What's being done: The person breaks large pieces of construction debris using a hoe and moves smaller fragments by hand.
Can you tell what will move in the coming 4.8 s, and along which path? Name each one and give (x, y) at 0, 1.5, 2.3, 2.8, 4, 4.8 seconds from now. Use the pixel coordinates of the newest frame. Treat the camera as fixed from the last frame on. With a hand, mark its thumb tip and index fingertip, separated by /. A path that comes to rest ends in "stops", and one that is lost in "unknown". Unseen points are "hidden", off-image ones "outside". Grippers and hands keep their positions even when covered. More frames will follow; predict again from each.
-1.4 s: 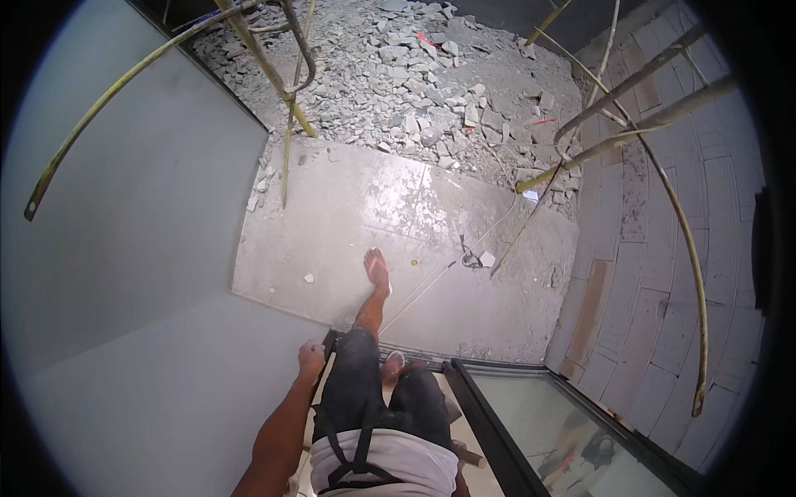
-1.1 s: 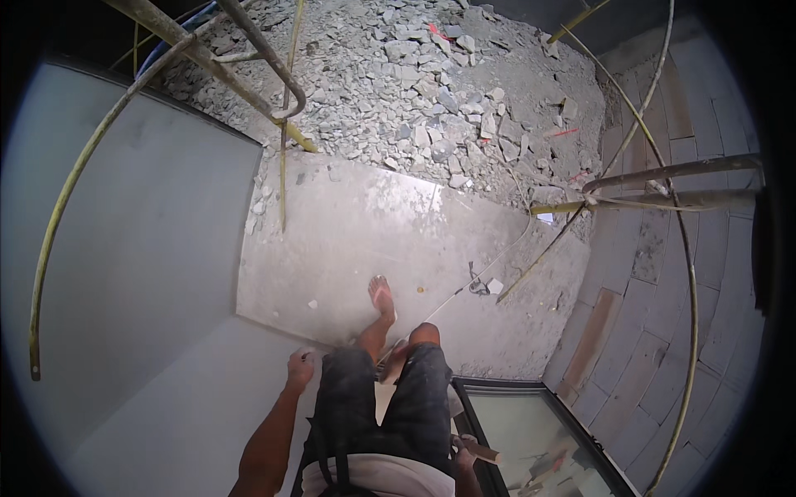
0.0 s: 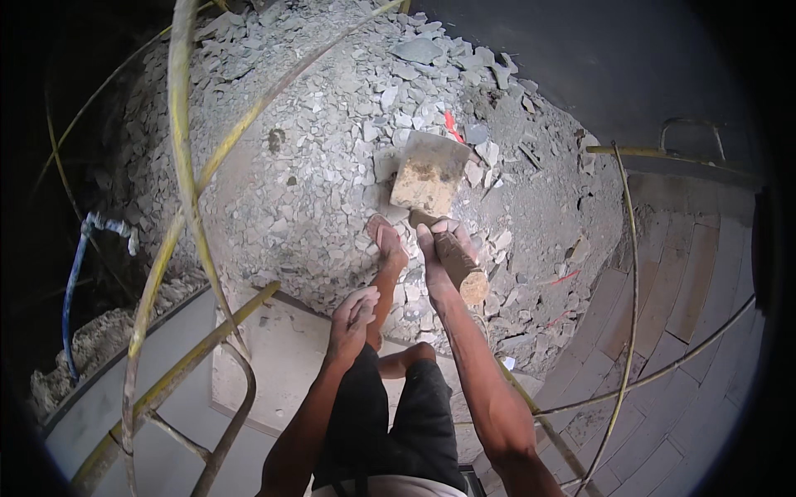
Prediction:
wooden-handled hoe: (435, 211) (375, 156) (374, 146) (317, 72) (326, 63) (378, 62)
left hand: (362, 299)/(364, 289) (421, 155)/(409, 166) (460, 141)/(436, 156) (382, 84)/(366, 92) (397, 80)/(392, 85) (470, 82)/(468, 85)
right hand: (418, 228)/(428, 232) (398, 136)/(404, 140) (386, 155)/(373, 140) (295, 79)/(292, 65) (311, 66)/(308, 56) (385, 75)/(378, 65)

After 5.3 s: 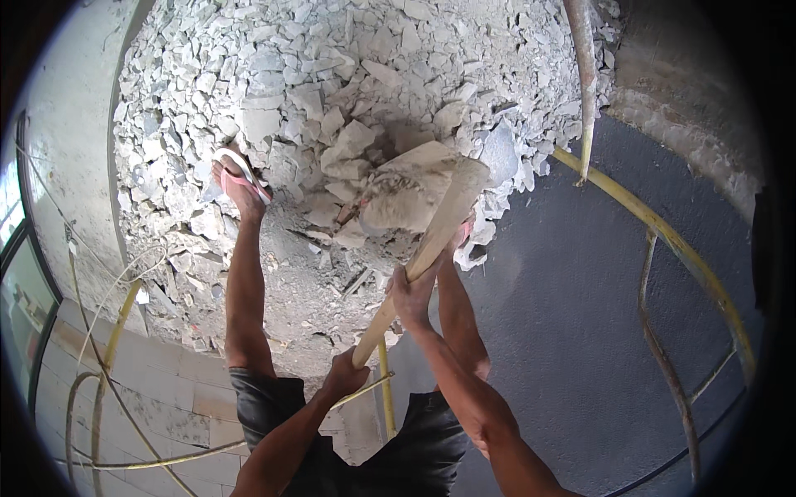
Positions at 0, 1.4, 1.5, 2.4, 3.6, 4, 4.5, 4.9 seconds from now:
wooden-handled hoe: (435, 230) (527, 69) (547, 67) (527, 63) (371, 181) (444, 55) (401, 160) (375, 257)
left hand: (366, 362)/(365, 348) (489, 137)/(481, 135) (504, 125)/(493, 121) (475, 164)/(468, 162) (346, 346)/(342, 344) (386, 169)/(375, 164) (344, 306)/(338, 301) (342, 391)/(336, 389)
right hand: (402, 260)/(431, 240) (529, 42)/(539, 42) (547, 40)/(557, 41) (522, 63)/(545, 62) (349, 238)/(382, 209) (436, 38)/(456, 37) (375, 179)/(394, 167) (354, 298)/(371, 279)

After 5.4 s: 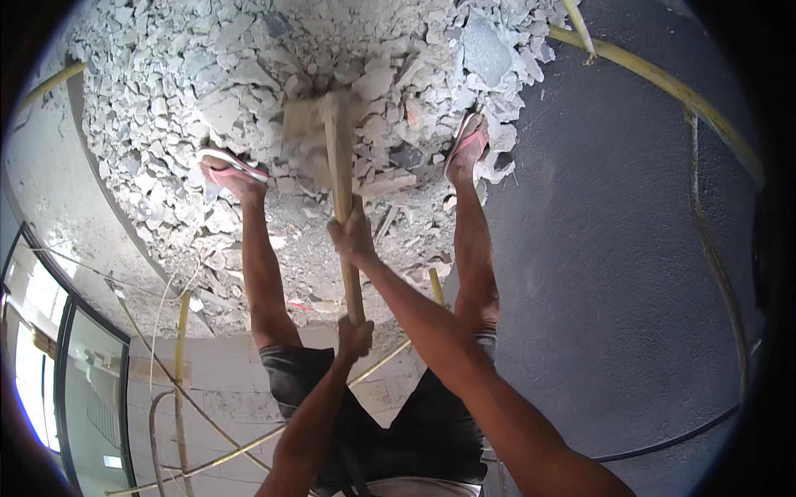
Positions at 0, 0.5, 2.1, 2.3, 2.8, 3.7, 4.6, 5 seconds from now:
wooden-handled hoe: (341, 180) (405, 149) (278, 112) (283, 119) (348, 13) outside (354, 115) (307, 131)
flat blue-gray slab: (486, 50) (486, 50) (484, 227) hidden hidden hidden hidden hidden
left hand: (369, 324)/(364, 326) (384, 324)/(377, 325) (309, 282)/(308, 279) (354, 284)/(345, 280) (399, 202)/(390, 192) (480, 82)/(473, 88) (393, 285)/(389, 289) (359, 289)/(352, 294)
right hand: (336, 220)/(348, 198) (368, 202)/(376, 183) (486, 239)/(494, 233) (415, 139)/(412, 128) (343, 56)/(368, 29) outside (358, 183)/(386, 145) (475, 40)/(483, 13)

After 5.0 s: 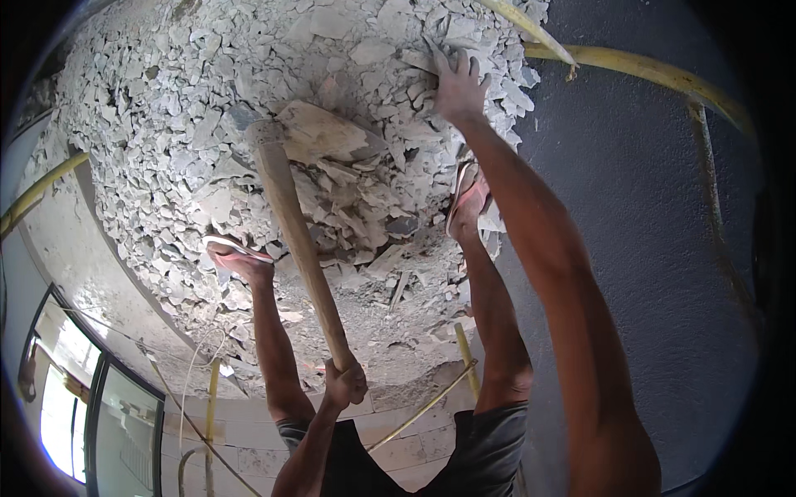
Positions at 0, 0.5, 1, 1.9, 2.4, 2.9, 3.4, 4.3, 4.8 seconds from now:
wooden-handled hoe: (292, 217) (300, 216) (289, 205) (327, 181) outside (335, 89) (299, 79) (343, 171) (401, 192)
large pale gray concrete slab: (443, 62) (519, 126) (467, 286) stops
left hand: (361, 367)/(355, 373) (365, 368)/(356, 366) (358, 365)/(351, 363) (392, 363)/(383, 359) (265, 63)/(245, 58) (325, 209)/(313, 192) (288, 245)/(278, 229) (359, 337)/(352, 324) (401, 355)/(392, 343)
right hand: (442, 84)/(442, 50) (544, 153)/(549, 129) (492, 346)/(513, 337) (311, 239)/(329, 218) outside (327, 54)/(335, 58) (273, 95)/(287, 87) (318, 198)/(337, 188) (373, 238)/(386, 218)

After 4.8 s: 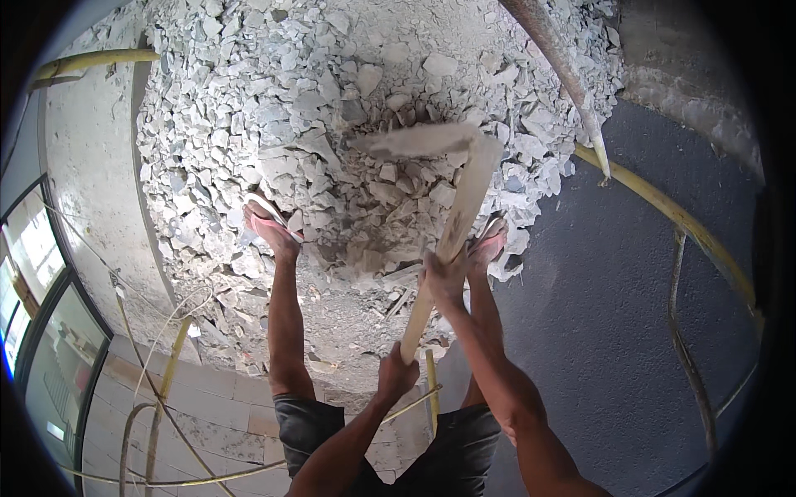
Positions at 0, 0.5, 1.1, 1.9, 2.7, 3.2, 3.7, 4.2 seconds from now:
wooden-handled hoe: (458, 224) (449, 187) (436, 200) (430, 306) (444, 325) (485, 233) (428, 326) (464, 288)
left hand: (410, 357)/(403, 345) (406, 302)/(401, 291) (405, 335)/(399, 324) (415, 416)/(409, 411) (441, 428)/(438, 422) (446, 337)/(444, 328) (441, 422)/(438, 421) (434, 385)/(433, 379)
right hand: (427, 253)/(442, 240) (424, 197)/(441, 194) (412, 223)/(428, 211) (412, 341)/(423, 329) (427, 355)/(438, 344) (465, 245)/(471, 239) (417, 353)/(427, 339) (443, 305)/(453, 298)

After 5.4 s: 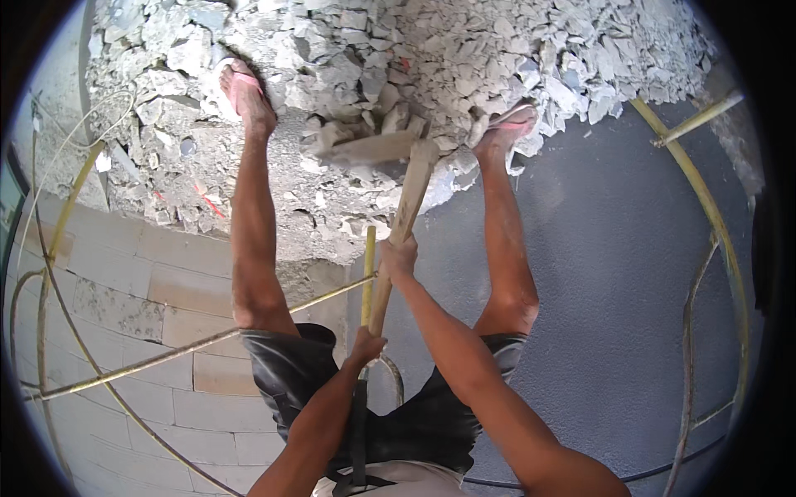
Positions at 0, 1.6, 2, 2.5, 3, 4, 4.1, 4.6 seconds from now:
wooden-handled hoe: (405, 211) (310, 7) (452, 11) (431, 13) (425, 75) hidden hidden hidden
gray concrete fragment: hidden (389, 142) (376, 206) hidden hidden hidden hidden hidden
small beige rubble chunk: hidden hidden (377, 158) (347, 143) hidden hidden hidden hidden
left hand: (386, 339)/(380, 340) (343, 34)/outside (385, 41)/outside (358, 56)/outside (338, 239)/(331, 165) unknown
right hand: (384, 238)/(396, 232) (402, 154)/(407, 158) (368, 218)/(397, 202) (336, 159)/(368, 134) (408, 82)/(387, 79) unknown

